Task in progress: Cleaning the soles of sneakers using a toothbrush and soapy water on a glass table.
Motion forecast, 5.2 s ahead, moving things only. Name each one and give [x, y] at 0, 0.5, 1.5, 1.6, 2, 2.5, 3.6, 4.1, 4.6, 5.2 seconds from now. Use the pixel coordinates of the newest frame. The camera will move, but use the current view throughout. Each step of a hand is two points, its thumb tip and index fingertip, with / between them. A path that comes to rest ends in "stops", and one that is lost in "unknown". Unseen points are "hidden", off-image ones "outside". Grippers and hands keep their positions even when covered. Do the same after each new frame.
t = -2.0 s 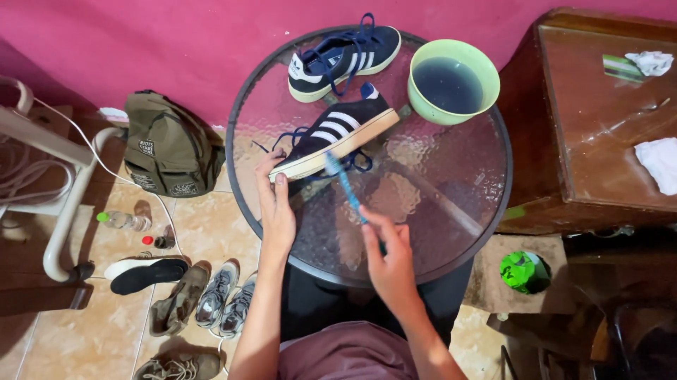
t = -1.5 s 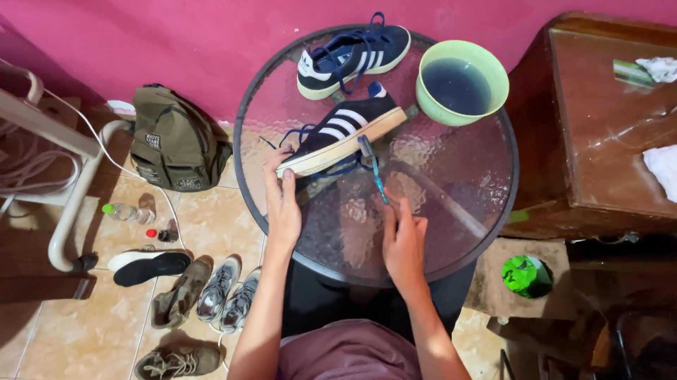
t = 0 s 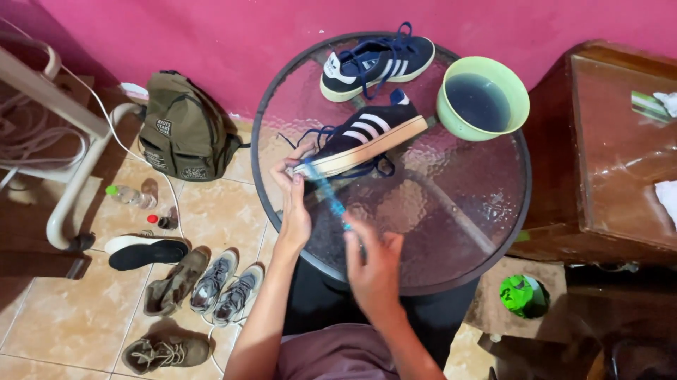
navy sneaker with white stripes: [364, 136] [362, 140] [360, 139] [362, 139] [362, 140] [370, 141] [377, 140] stops
blue toothbrush: [332, 201] [438, 155] [355, 195] [327, 212] [334, 203] [404, 179] [365, 194] [441, 155] [438, 158] [447, 157]
left hand: [298, 174]/[298, 164] [302, 171]/[298, 168] [251, 187]/[295, 150] [250, 187]/[294, 155] [249, 186]/[292, 155] [324, 175]/[303, 162] [324, 172]/[309, 165] stops
right hand: [346, 238]/[346, 219] [440, 182]/[440, 169] [362, 239]/[364, 217] [341, 245]/[336, 226] [349, 241]/[347, 224] [412, 204]/[408, 191] [382, 228]/[375, 215] [442, 179]/[443, 168] [443, 187]/[442, 173] [453, 187]/[452, 171]

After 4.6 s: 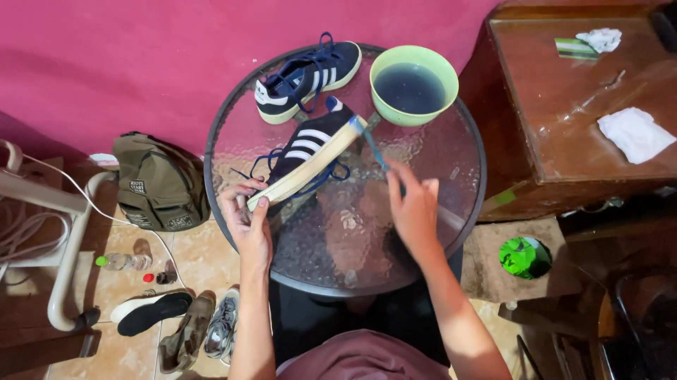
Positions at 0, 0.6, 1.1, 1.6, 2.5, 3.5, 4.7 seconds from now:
navy sneaker with white stripes: [309, 154] [310, 152] [304, 152] [308, 151] [306, 151] [303, 153] [293, 154]
blue toothbrush: [377, 152] [385, 149] [361, 172] [369, 161] [348, 178] [334, 194] [284, 230]
left hand: [268, 194]/[249, 195] [267, 192]/[250, 193] [266, 192]/[249, 191] [267, 191]/[249, 191] [267, 193]/[250, 193] [267, 201]/[251, 192] [219, 214]/[229, 172]
right hand: [388, 178]/[384, 165] [398, 176]/[393, 161] [373, 201]/[368, 185] [382, 188]/[377, 173] [366, 197]/[360, 189] [351, 231]/[348, 211] [307, 261]/[301, 245]

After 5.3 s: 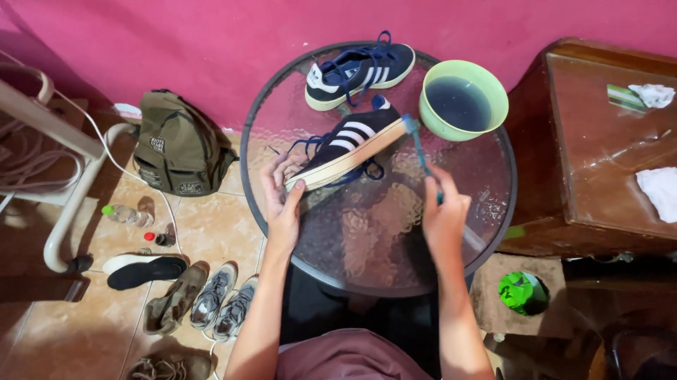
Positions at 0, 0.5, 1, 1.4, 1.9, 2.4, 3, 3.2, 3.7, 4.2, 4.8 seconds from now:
blue toothbrush: [421, 155] [366, 191] [338, 209] [401, 164] [416, 157] [418, 166] [365, 201] [338, 210] [333, 224] [379, 188] [412, 164]
left hand: [303, 179]/[282, 151] [306, 180]/[288, 155] [277, 192]/[287, 156] [306, 180]/[288, 155] [313, 180]/[295, 156] [314, 181]/[296, 158] [303, 180]/[290, 156] [278, 190]/[289, 157] [288, 190]/[290, 157] [310, 184]/[295, 156] [309, 182]/[294, 160]
right hand: [426, 181]/[425, 167] [374, 231]/[372, 213] [354, 242]/[349, 223] [416, 186]/[410, 176] [432, 177]/[429, 169] [426, 182]/[424, 176] [375, 234]/[371, 217] [356, 245]/[353, 226] [352, 250]/[346, 233] [401, 211]/[392, 200] [428, 180]/[424, 173]

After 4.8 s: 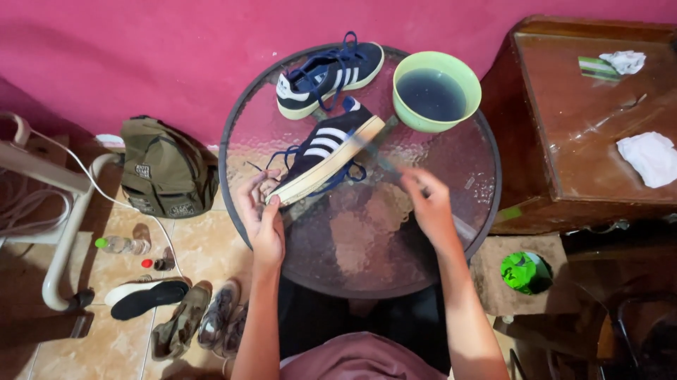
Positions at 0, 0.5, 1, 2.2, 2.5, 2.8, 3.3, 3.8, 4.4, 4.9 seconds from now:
navy sneaker with white stripes: [328, 151] [320, 149] [321, 150] [330, 152] [333, 150] [323, 147] [376, 130] [304, 171] stops
blue toothbrush: [385, 164] [346, 192] [325, 215] [406, 151] [408, 149] [416, 148] [430, 140] [384, 184] [336, 212] [329, 210]
left hand: [279, 195]/[262, 174] [275, 192]/[260, 171] [268, 196]/[256, 171] [277, 195]/[266, 173] [314, 148]/[312, 118] [374, 119]/[344, 100] [383, 128]/[374, 105] [267, 192]/[259, 171] [256, 196]/[247, 187] [260, 198]/[260, 194]
right hand: [403, 178]/[399, 171] [366, 222]/[361, 211] [343, 241]/[337, 229] [415, 170]/[411, 161] [419, 172]/[415, 161] [424, 171]/[420, 159] [438, 166]/[436, 152] [411, 210]/[403, 194] [357, 234]/[347, 222] [355, 232]/[348, 223]

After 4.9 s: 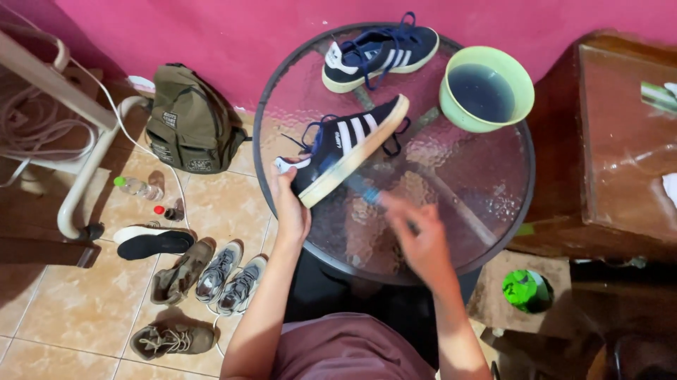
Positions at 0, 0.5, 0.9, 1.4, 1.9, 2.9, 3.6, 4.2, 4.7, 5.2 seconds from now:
blue toothbrush: [363, 188] [409, 158] [422, 132] [430, 130] [434, 130] [385, 178] [359, 197] [421, 140] [420, 132] [350, 210]
left hand: [293, 164]/[293, 160] [285, 169]/[280, 163] [290, 171]/[289, 164] [290, 177]/[289, 170] [290, 178]/[290, 172] [293, 165]/[291, 159] [292, 166]/[291, 161] [296, 167]/[294, 162] [298, 166]/[295, 159] [304, 163]/[303, 159]
right hand: [385, 215]/[380, 204] [429, 176]/[425, 170] [440, 154]/[436, 144] [447, 147]/[442, 140] [447, 148]/[441, 142] [402, 209]/[397, 193] [379, 226]/[373, 214] [434, 171]/[431, 157] [430, 161]/[428, 147] [378, 239]/[364, 225]

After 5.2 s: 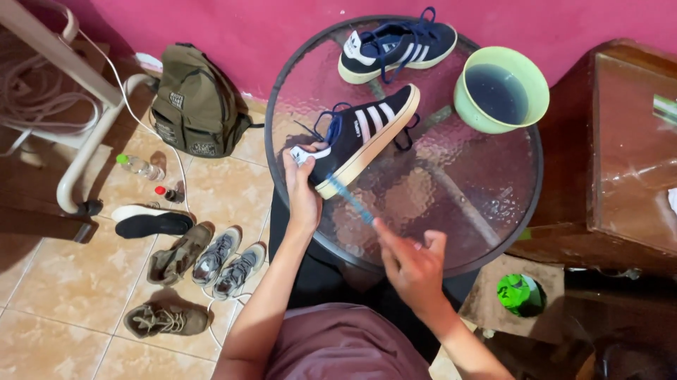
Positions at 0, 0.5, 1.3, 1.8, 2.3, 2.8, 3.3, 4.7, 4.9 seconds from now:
navy sneaker with white stripes: [360, 137] [364, 136] [361, 131] [415, 127] [447, 123] [446, 128] [444, 128] [378, 144] [386, 143]
blue toothbrush: [358, 206] [352, 222] [363, 222] [451, 203] [464, 191] [473, 188] [458, 196] [520, 106] [543, 97]
left hand: [314, 155]/[313, 151] [317, 159]/[320, 150] [319, 152]/[317, 140] [430, 119]/[399, 114] [473, 111]/[437, 106] [471, 111]/[434, 107] [466, 115]/[434, 105] [355, 156]/[379, 133] [360, 154]/[369, 137]
right hand: [384, 237]/[371, 222] [385, 250]/[372, 231] [395, 253]/[386, 234] [461, 247]/[465, 225] [478, 227]/[479, 214] [486, 227]/[485, 214] [474, 233]/[473, 220] [542, 115]/[539, 117] [568, 110]/[565, 110]

